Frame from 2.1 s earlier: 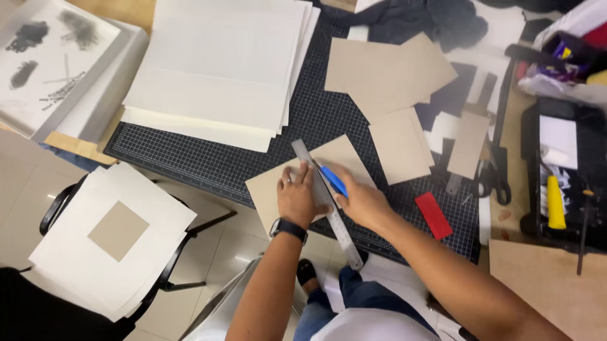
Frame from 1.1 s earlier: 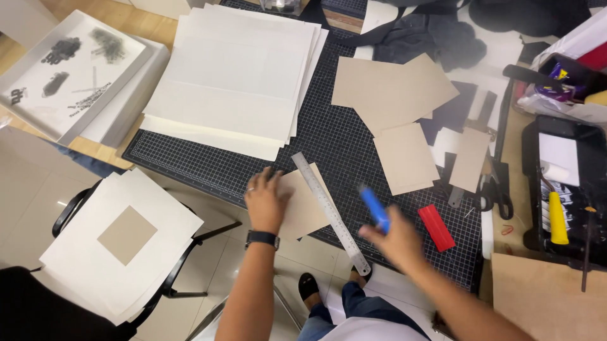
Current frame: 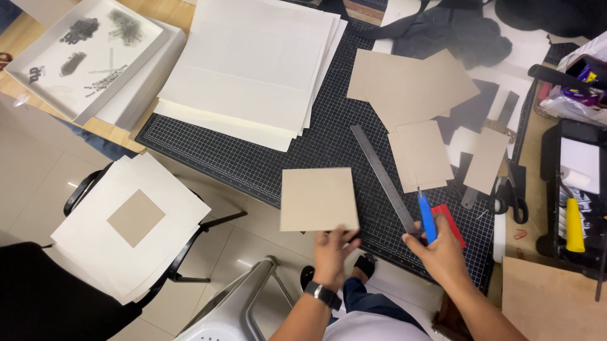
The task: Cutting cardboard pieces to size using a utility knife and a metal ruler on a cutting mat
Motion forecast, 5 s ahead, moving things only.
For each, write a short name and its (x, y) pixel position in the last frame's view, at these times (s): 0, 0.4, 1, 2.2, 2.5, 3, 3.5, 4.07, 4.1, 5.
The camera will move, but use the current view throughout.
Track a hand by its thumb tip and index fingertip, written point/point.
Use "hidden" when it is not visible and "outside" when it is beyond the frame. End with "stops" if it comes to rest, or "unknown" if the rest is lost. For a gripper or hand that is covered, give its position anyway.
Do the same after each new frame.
blue utility knife: (427, 217) (384, 229) (373, 215) (346, 193) (344, 194) (340, 185) (339, 183) (362, 223) (362, 222) (356, 224)
metal ruler: (385, 182) (349, 197) (342, 201) (327, 205) (326, 206) (332, 205) stops
beige cardboard rectangle: (319, 199) (346, 185) (355, 178) (352, 178) (350, 180) (350, 175) (349, 175) (352, 180) stops
left hand: (341, 227)/(337, 228) (333, 220)/(310, 192) (339, 208)/(316, 176) (337, 219)/(313, 176) (336, 220)/(312, 176) (343, 220)/(321, 175) stops
right hand: (405, 236)/(418, 230) (375, 248)/(389, 234) (363, 231)/(378, 219) (347, 205)/(342, 181) (346, 208)/(340, 184) (344, 198)/(335, 177) (342, 195)/(334, 175) (365, 237)/(358, 210) (365, 238)/(358, 210) (361, 239)/(352, 211)

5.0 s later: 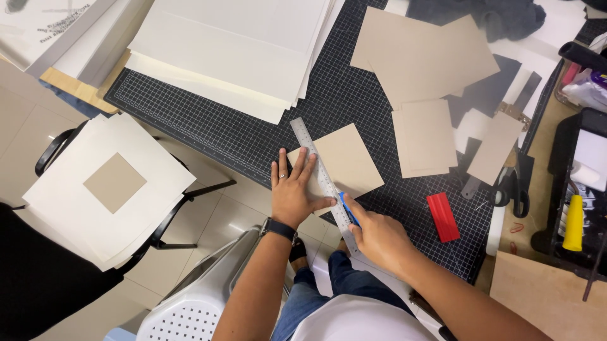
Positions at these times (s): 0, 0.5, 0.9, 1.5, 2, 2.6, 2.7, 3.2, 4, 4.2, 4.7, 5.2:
blue utility knife: (349, 211) (332, 164) (330, 165) (328, 175) (364, 238) (326, 166) (324, 166) (362, 238) (325, 164) (325, 165) (362, 239) (371, 154)
right hand: (353, 228)/(346, 197) (336, 181)/(329, 151) (335, 181)/(326, 154) (336, 193)/(328, 167) (372, 263)/(363, 227) (330, 183)/(323, 158) (329, 185)/(322, 159) (371, 261)/(360, 226) (330, 182)/(325, 155) (330, 183)/(323, 157) (368, 264)/(362, 228) (365, 177)/(378, 166)

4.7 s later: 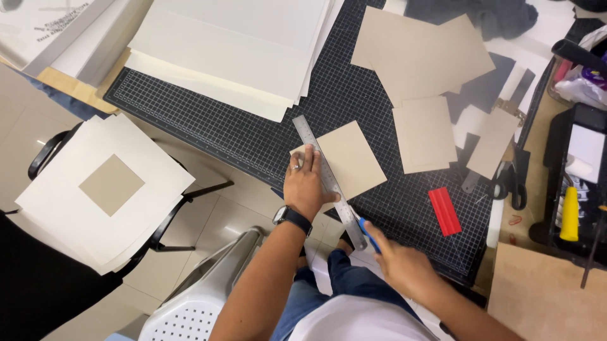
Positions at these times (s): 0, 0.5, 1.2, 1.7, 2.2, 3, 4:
blue utility knife: (368, 234) (374, 150) (396, 173) (383, 180) (392, 179) (543, 136) (396, 194)
metal ruler: (330, 182) (332, 184) (336, 185) (341, 168) (354, 171) (369, 179) (358, 178)
beige cardboard rectangle: (352, 160) (349, 160) (426, 135) stops
narrow beige cardboard strip: (300, 161) (301, 160) (313, 179) (316, 175) (289, 195) (490, 127) (491, 129)
large beige cardboard sheet: (435, 63) (435, 63) (435, 63) (435, 63) (435, 63) (439, 60) (334, 32)
left hand: (339, 199)/(315, 151) (340, 200)/(318, 152) (321, 185)/(303, 170) (322, 205)/(305, 205) (310, 210)/(298, 206) (411, 88)/(404, 73) (279, 38)/(275, 35)
right hand: (374, 258)/(367, 223) (368, 173)/(380, 162) (375, 197)/(392, 190) (382, 207)/(393, 195) (380, 200)/(391, 191) (512, 142)/(521, 152) (398, 213)/(406, 202)

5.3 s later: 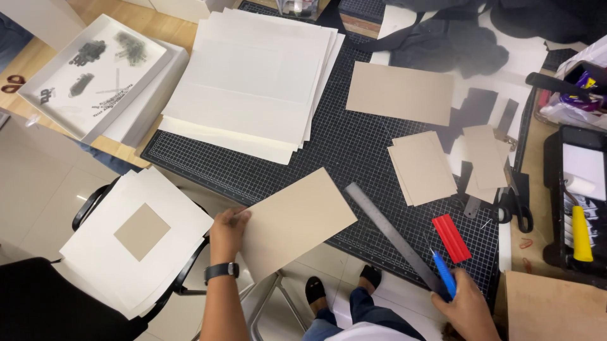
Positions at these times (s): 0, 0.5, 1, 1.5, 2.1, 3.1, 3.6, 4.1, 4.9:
blue utility knife: (444, 274) (437, 255) (368, 250) (362, 218) (348, 204) (346, 201) (347, 198) (345, 200) (366, 237)
metal ruler: (398, 242) (386, 216) (337, 215) stops
large beige cardboard sheet: (292, 222) (331, 204) (326, 202) stops
left hand: (248, 213)/(246, 210) (292, 201)/(286, 180) (336, 211)/(325, 183) (342, 222)/(324, 187) (343, 225)/(322, 186) (346, 230)/(328, 186) stops
right hand: (432, 295)/(449, 282) (406, 277)/(415, 270) (356, 271)/(372, 260) (358, 234)/(363, 231) (348, 217)/(343, 193) (347, 214)/(340, 192) (347, 210)/(340, 191) (347, 210)/(338, 190) (366, 253)/(360, 222)

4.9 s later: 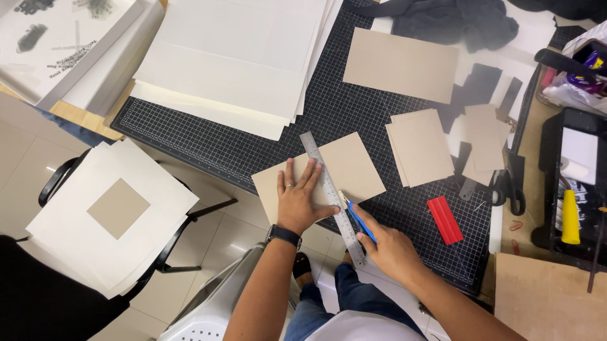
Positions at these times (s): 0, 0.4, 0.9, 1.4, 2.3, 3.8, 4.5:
blue utility knife: (359, 220) (360, 220) (353, 219) (357, 194) (341, 197) (365, 233) (331, 178)
right hand: (360, 236)/(354, 205) (360, 237)/(355, 205) (357, 235)/(349, 205) (358, 210)/(350, 180) (351, 224)/(341, 196) (370, 252)/(361, 222) (336, 198)/(328, 172)

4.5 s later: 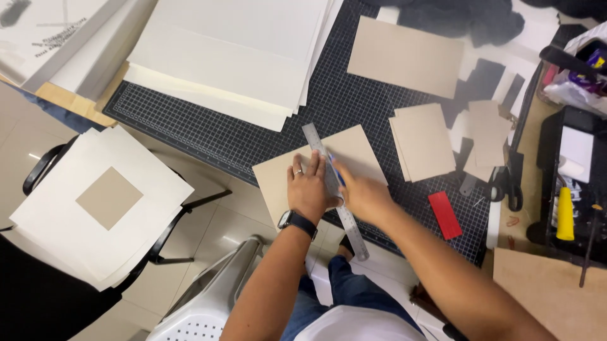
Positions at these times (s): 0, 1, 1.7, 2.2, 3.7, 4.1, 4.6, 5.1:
blue utility knife: (337, 171) (398, 154) (363, 224) (390, 214) (389, 213) (364, 213) (372, 186) (352, 181)
metal ruler: (336, 191) (337, 193) (333, 191) (353, 188) (373, 153) (334, 160) (336, 177) (332, 179)
large beige cardboard sheet: (321, 174) (294, 186) (299, 186) (308, 184) (328, 171) stops
beige cardboard rectangle: hidden (359, 162) (414, 143) stops
left hand: (341, 204)/(321, 158) (343, 205)/(323, 157) (283, 206)/(262, 199) (296, 209)/(273, 195) (338, 187)/(324, 159) (338, 180)/(318, 152) (352, 190)/(329, 154) (344, 198)/(323, 156)
right hand: (341, 191)/(333, 166) (376, 173)/(393, 164) (349, 247)/(373, 225) (385, 243)/(394, 222) (389, 236)/(393, 216) (372, 231)/(375, 213) (363, 200)/(373, 172) (354, 199)/(348, 170)

